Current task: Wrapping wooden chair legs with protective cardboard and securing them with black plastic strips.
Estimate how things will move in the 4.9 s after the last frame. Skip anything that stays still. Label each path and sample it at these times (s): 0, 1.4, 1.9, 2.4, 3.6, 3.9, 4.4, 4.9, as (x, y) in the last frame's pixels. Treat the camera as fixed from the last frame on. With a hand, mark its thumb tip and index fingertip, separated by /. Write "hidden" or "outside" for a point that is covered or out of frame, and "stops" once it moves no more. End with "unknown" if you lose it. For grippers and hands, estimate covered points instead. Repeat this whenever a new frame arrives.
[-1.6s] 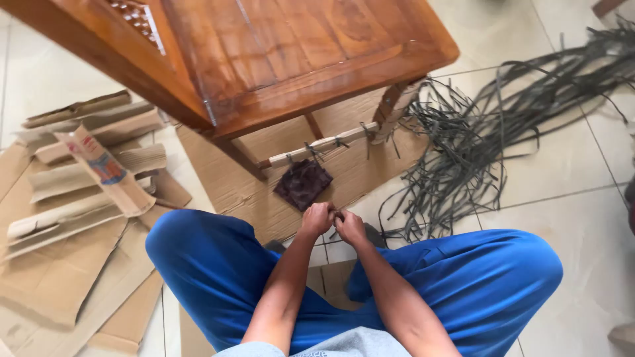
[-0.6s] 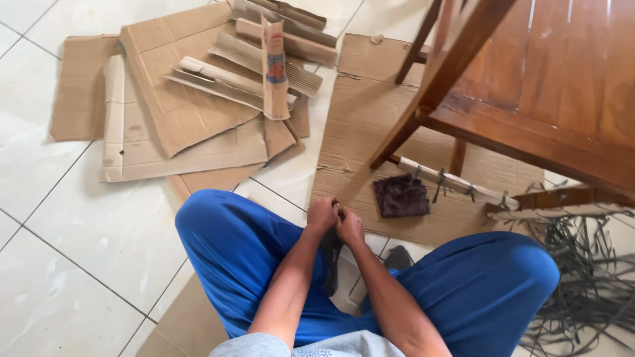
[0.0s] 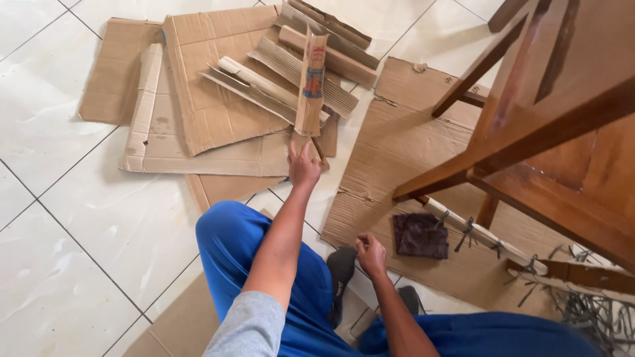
varnished wooden chair: (561, 134) (561, 134) (561, 134) (561, 134) (561, 134) (561, 134) (561, 134) (592, 156)
folded cardboard piece with red and blue print: (313, 84) (394, 156) (399, 155) (409, 157) (430, 184) (441, 179) (437, 180) (425, 162)
dark purple cloth: (421, 236) (414, 227) (389, 253) (391, 255) (399, 263) stops
left hand: (315, 161)/(310, 143) (378, 160)/(392, 135) (381, 156)/(396, 133) (411, 167)/(418, 155) (452, 197)/(455, 157) (474, 190)/(462, 160) (458, 186)/(459, 166) (446, 166)/(447, 151)
right hand: (357, 242)/(358, 238) (389, 250)/(399, 238) (371, 264)/(369, 259) (374, 260)/(372, 255) (445, 197)/(457, 182) (446, 202)/(449, 195) outside/(614, 264) (595, 225)/(609, 247)

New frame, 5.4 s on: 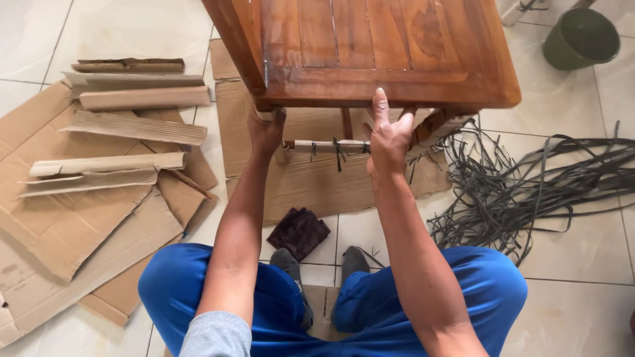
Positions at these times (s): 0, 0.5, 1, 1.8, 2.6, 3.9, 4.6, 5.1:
varnished wooden chair: (357, 50) (347, 42) (349, 43) (318, 43) (250, 95) (320, 41) (357, 63) (353, 49)
folded cardboard piece with red and blue print: (277, 144) (277, 124) (297, 147) (301, 155) hidden (325, 159) (324, 167) (324, 158)
large flat cardboard sheet: (322, 134) (322, 134) (336, 133) (339, 150) (334, 202) (327, 164) stops
black plastic strip: hidden hidden hidden hidden hidden (427, 202) (416, 116) (384, 126)
left hand: (282, 111)/(277, 103) (280, 95)/(270, 87) (296, 116)/(286, 96) (311, 142)/(298, 132) (248, 229)/(228, 237) (334, 146)/(315, 136) (338, 168)/(330, 158) (344, 162)/(334, 150)
right hand: (378, 91)/(412, 103) (367, 75)/(394, 82) (398, 77)/(410, 80) (413, 84)/(422, 79) (414, 131)/(413, 129) (425, 214)/(425, 223) (420, 115)/(409, 119) (397, 94)/(397, 104)

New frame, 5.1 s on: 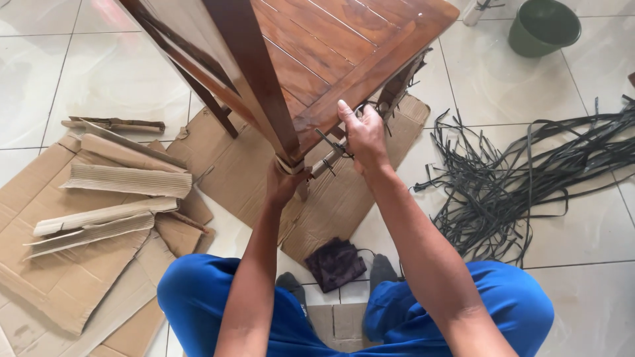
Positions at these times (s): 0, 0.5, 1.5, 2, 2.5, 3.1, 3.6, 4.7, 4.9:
varnished wooden chair: (298, 69) (287, 70) (295, 92) (287, 90) stops
folded cardboard piece with red and blue print: (294, 173) (295, 168) (325, 187) (326, 187) (327, 189) (324, 192) (322, 192) (319, 191) (319, 196)
large flat cardboard sheet: (308, 178) (302, 173) (294, 194) (283, 201) stops
black plastic strip: (342, 134) (340, 130) (395, 132) (353, 177) (349, 185) (329, 186) (302, 188) (310, 191) (315, 191)
left hand: (313, 174)/(303, 164) (315, 165)/(301, 152) (348, 182)/(328, 168) (353, 182)/(328, 166) (352, 186)/(327, 162) (312, 167)/(316, 163) (309, 180)/(310, 178) (313, 188)/(314, 188) (314, 191)/(314, 190)
right hand: (346, 103)/(351, 111) (345, 93)/(352, 105) (383, 130)/(384, 134) (362, 170)/(357, 170) (348, 180)/(341, 174) (320, 186)/(329, 173) (318, 185)/(328, 173) (319, 190)/(335, 180) (334, 195)/(335, 186)

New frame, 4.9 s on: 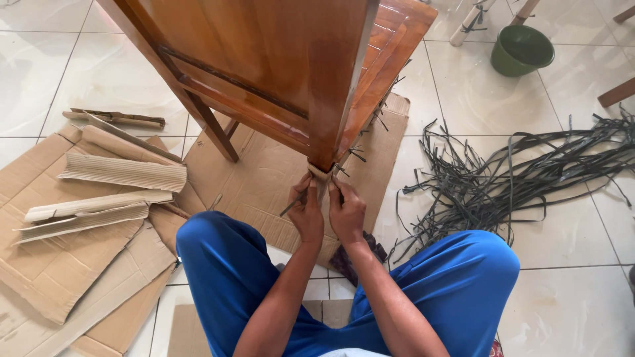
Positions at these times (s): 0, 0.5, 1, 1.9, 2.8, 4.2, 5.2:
black plastic strip: (314, 180) (321, 190) (319, 193) (325, 187) (322, 191) (323, 193) (329, 184)
left hand: (313, 181)/(313, 180) (318, 196)/(316, 200) (323, 202)/(322, 202) (320, 203)/(322, 200) (309, 183)/(317, 191) (321, 204)/(322, 202) (312, 196)/(324, 188)
right hand: (332, 184)/(332, 177) (324, 212)/(318, 212) (330, 218)/(333, 215) (326, 194)/(324, 194) (328, 198)/(326, 200) (330, 205)/(327, 201) (341, 188)/(335, 184)

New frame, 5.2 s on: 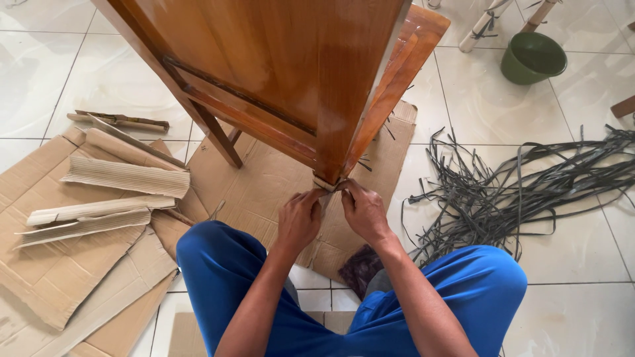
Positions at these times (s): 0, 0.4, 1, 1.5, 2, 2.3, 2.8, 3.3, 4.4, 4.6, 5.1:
left hand: (315, 202)/(327, 195) (315, 203)/(330, 193) (314, 204)/(328, 196) (311, 199)/(320, 195) (317, 208)/(325, 207) (319, 204)/(325, 204) (318, 205)/(330, 193) (325, 196)/(330, 193) (323, 192)/(329, 192) (324, 193)/(329, 193) (322, 195)/(324, 191)
right hand: (345, 194)/(338, 190) (348, 189)/(342, 184) (347, 190)/(340, 185) (345, 192)/(338, 188) (332, 202)/(328, 196) (331, 203)/(325, 198) (332, 198)/(330, 197) (335, 198)/(332, 195) (331, 199)/(329, 193) stops

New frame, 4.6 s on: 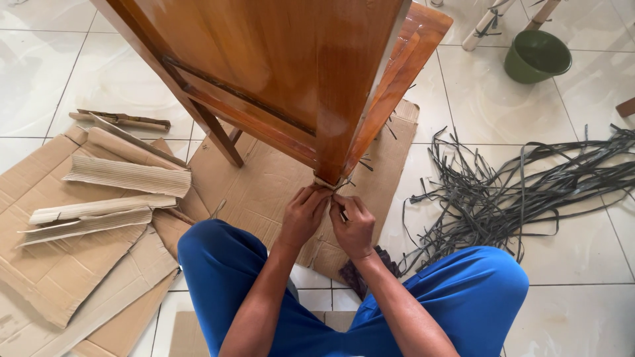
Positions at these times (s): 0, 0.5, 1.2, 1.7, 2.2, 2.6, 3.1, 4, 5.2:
dark purple cloth: (363, 272) (363, 272) (363, 272) (363, 272) (363, 272) (363, 272) (363, 272) (387, 260) (370, 268)
black plastic strip: hidden hidden hidden hidden hidden hidden (411, 215) (411, 215) (356, 220)
left hand: (327, 195)/(332, 194) (325, 196)/(327, 193) (326, 195)/(325, 195) (322, 186)/(323, 188) (333, 192)/(332, 192) (338, 194)/(337, 192) (327, 198)/(334, 198) (380, 260)/(378, 257) (366, 226)/(366, 231)
right hand: (334, 200)/(333, 197) (334, 203)/(331, 197) (329, 205)/(329, 198) (340, 201)/(341, 201) (337, 206)/(338, 204) (338, 208)/(339, 206) (347, 223)/(348, 218) (400, 248)/(407, 242) (374, 244)/(377, 241)

